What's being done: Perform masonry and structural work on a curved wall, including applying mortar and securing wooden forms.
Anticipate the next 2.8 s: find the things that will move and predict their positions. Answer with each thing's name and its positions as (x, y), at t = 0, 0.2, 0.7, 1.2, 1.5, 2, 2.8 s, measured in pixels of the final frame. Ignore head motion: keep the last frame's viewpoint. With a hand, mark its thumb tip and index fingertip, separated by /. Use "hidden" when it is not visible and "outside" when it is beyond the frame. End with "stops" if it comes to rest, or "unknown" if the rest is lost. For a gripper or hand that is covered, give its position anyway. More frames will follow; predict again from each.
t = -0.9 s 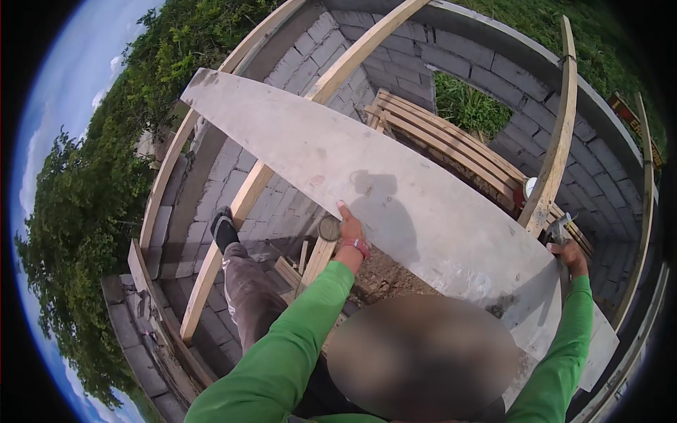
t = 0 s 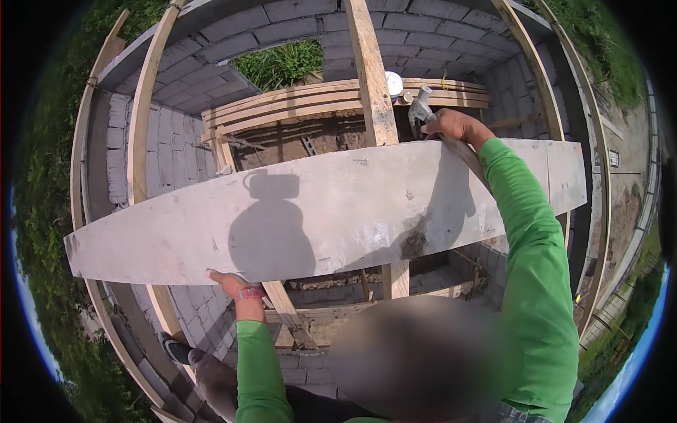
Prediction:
long pale gray board: (354, 209) (348, 211) (348, 217) (272, 210) (335, 211) (354, 228) (351, 216)
claw hammer with wooden handle: (446, 135) (450, 139) (447, 143) (472, 135) (472, 164) (466, 258) (438, 194)
left hand: (208, 270)/(226, 256) (211, 269)/(232, 259) (210, 277)/(229, 265) (242, 243)/(263, 243) (209, 273)/(221, 249) (213, 278)/(230, 265) (221, 263)/(242, 254)
right hand: (427, 129)/(434, 134) (429, 131)/(435, 134) (429, 137)/(437, 137) (457, 123)/(456, 120) (459, 129)/(464, 140) (466, 242)/(461, 249) (432, 186)/(441, 207)

